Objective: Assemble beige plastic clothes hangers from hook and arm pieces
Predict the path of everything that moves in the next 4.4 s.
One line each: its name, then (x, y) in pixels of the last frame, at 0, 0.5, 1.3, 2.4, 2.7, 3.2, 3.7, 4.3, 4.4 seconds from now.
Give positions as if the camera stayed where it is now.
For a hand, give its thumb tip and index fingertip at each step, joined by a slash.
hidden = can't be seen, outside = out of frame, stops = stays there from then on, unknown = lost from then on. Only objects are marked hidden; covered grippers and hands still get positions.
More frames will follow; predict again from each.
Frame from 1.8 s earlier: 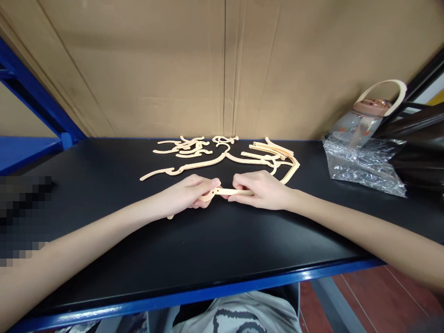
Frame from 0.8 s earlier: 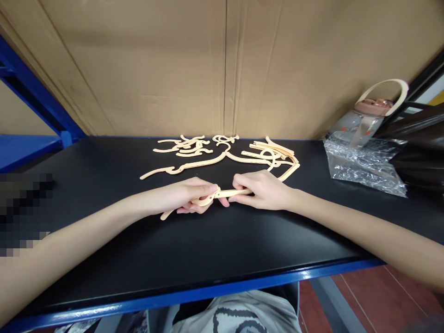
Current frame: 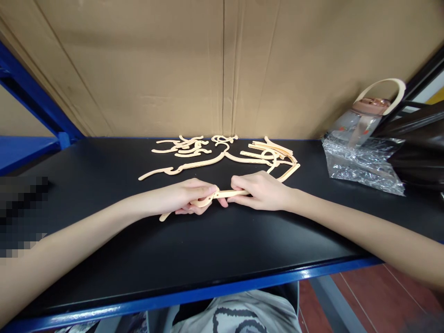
beige notched hanger end piece: (194, 203) (195, 207) (192, 210) (192, 211) (191, 212) (192, 211) stops
left hand: (221, 188)/(216, 211) (222, 191)/(219, 211) (222, 203)/(201, 216) (220, 196)/(212, 224) (219, 197)/(210, 221) (220, 193)/(208, 215) stops
right hand: (231, 197)/(242, 196) (230, 198)/(240, 196) (228, 203)/(241, 199) (228, 207)/(240, 200) (229, 207)/(240, 199) (230, 205)/(241, 198) stops

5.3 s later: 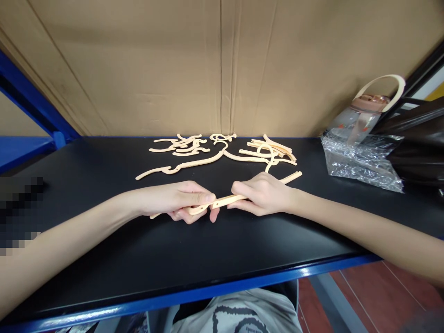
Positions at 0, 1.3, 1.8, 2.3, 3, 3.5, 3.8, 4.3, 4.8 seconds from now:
beige hanger body with hook: (250, 194) (251, 192) (251, 191) (250, 192) (234, 185) (243, 193) (245, 198) stops
beige notched hanger end piece: (189, 211) (180, 204) (192, 207) (181, 207) (151, 179) (163, 202) (166, 228) stops
left hand: (218, 197)/(211, 222) (222, 198)/(215, 206) (225, 192)/(214, 203) (224, 196)/(211, 205) (209, 184)/(178, 186) (216, 194)/(198, 201) (198, 181)/(190, 175) (196, 184)/(186, 175) (181, 182)/(183, 181)
right hand: (230, 207)/(241, 198) (227, 202)/(238, 197) (226, 201)/(237, 194) (226, 201)/(236, 195) (229, 187)/(238, 182) (229, 187)/(243, 188) (227, 198)/(245, 196) stops

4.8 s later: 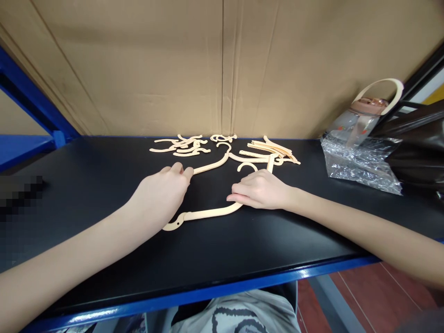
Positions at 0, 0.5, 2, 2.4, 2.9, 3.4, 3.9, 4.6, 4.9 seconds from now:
beige hanger body with hook: (243, 200) hidden (244, 198) (240, 190) (235, 193) (235, 193) (233, 190) (229, 184) (230, 184)
beige notched hanger end piece: (167, 227) hidden (168, 228) (154, 198) (153, 194) (157, 194) (159, 194) (153, 196) (152, 196)
beige notched hanger end piece: hidden hidden hidden (203, 165) (222, 180) (228, 195) (242, 191) (239, 186) (241, 183)
left hand: (182, 182)/(184, 182) (180, 177)/(186, 173) (170, 188)/(174, 191) (201, 170)/(197, 171) (224, 183)/(217, 182) (225, 195)/(229, 195) (228, 202)/(232, 191) (218, 194)/(222, 190) (218, 196)/(221, 193)

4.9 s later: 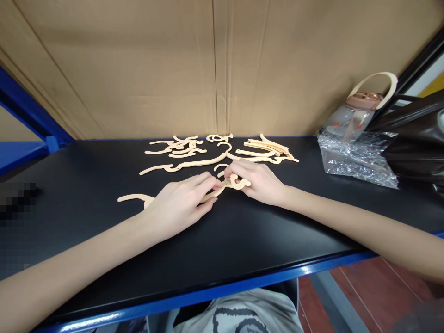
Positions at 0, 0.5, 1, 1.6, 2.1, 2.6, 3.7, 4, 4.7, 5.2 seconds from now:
beige hanger body with hook: (225, 184) (225, 186) (221, 195) (219, 192) (218, 195) (214, 195) (214, 196) (218, 197) (188, 198) (178, 202)
beige notched hanger end piece: (146, 200) (146, 200) (146, 196) (138, 195) (132, 197) (129, 195) (125, 197) (124, 198) (108, 205) (98, 206)
beige notched hanger end piece: (237, 183) (237, 183) (235, 193) (240, 165) (230, 175) (224, 182) (246, 160) (236, 168) (249, 176) (244, 188)
left hand: (214, 197)/(217, 194) (213, 196)/(218, 196) (211, 202)/(212, 200) (207, 198)/(216, 187) (214, 197)/(219, 198) (219, 185)/(216, 194) (227, 201)/(231, 186) (225, 200)/(226, 202) (213, 195)/(214, 196) (221, 196)/(219, 197)
right hand: (239, 180)/(228, 181) (236, 181)/(229, 179) (234, 186)/(225, 189) (248, 165)/(238, 167) (229, 176)/(229, 171) (232, 182)/(220, 183) (238, 171)/(241, 172) (233, 172)/(232, 172) (233, 187)/(239, 177) (229, 193)/(239, 187)

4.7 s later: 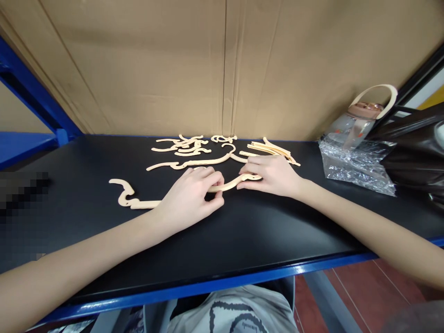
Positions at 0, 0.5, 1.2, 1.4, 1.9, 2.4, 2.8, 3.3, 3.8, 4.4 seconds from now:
beige hanger body with hook: (196, 193) (186, 196) (181, 196) (179, 199) (175, 203) (174, 201) stops
beige notched hanger end piece: (124, 195) (116, 195) (106, 198) (104, 199) (95, 203) (85, 211) (82, 213) (80, 214) (77, 216) (73, 218)
beige notched hanger end piece: (253, 176) (247, 187) (248, 190) (247, 188) (245, 178) (243, 177) (243, 179) (244, 179) (248, 179) (254, 180)
left hand: (219, 191)/(219, 193) (226, 193)/(224, 194) (229, 191)/(227, 191) (232, 192)/(228, 192) (232, 195)/(226, 194) (230, 193)/(223, 191) (231, 192)/(223, 190) (229, 193)/(223, 191) stops
right hand: (238, 186)/(243, 177) (234, 190)/(243, 186) (234, 193)/(243, 188) (234, 193)/(240, 185) (237, 182)/(235, 176) (237, 177)/(236, 176) (233, 185)/(236, 180) (231, 187)/(235, 178) (234, 186)/(237, 178) (233, 189)/(238, 183)

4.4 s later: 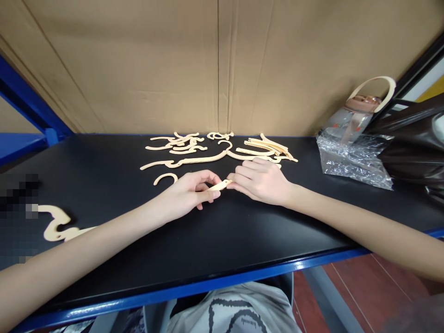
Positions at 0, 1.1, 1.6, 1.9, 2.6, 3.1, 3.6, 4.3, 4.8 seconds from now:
beige hanger body with hook: (166, 198) (166, 193) (167, 192) (167, 191) (169, 188) (168, 188) (167, 187) (175, 186) (177, 186)
beige notched hanger end piece: (53, 223) (47, 228) (51, 229) (50, 229) (51, 231) (51, 230) (47, 236) (60, 221) (68, 215)
beige notched hanger end piece: (250, 177) (253, 180) (252, 181) (252, 180) (244, 182) (243, 179) (242, 184) (246, 192) (247, 193)
left hand: (225, 194)/(221, 191) (219, 194)/(224, 190) (221, 195)/(226, 190) (222, 192)/(228, 189) (221, 188)/(226, 185) (219, 187)/(224, 184) (217, 188)/(223, 186) (228, 197)/(230, 194) (228, 200)/(231, 196)
right hand: (229, 187)/(234, 181) (232, 183)/(232, 185) (232, 186)/(238, 192) (234, 185)/(237, 190) (228, 187)/(235, 183) (231, 183)/(236, 182) (230, 184)/(234, 183) (234, 193)/(235, 188) (233, 195)/(246, 195)

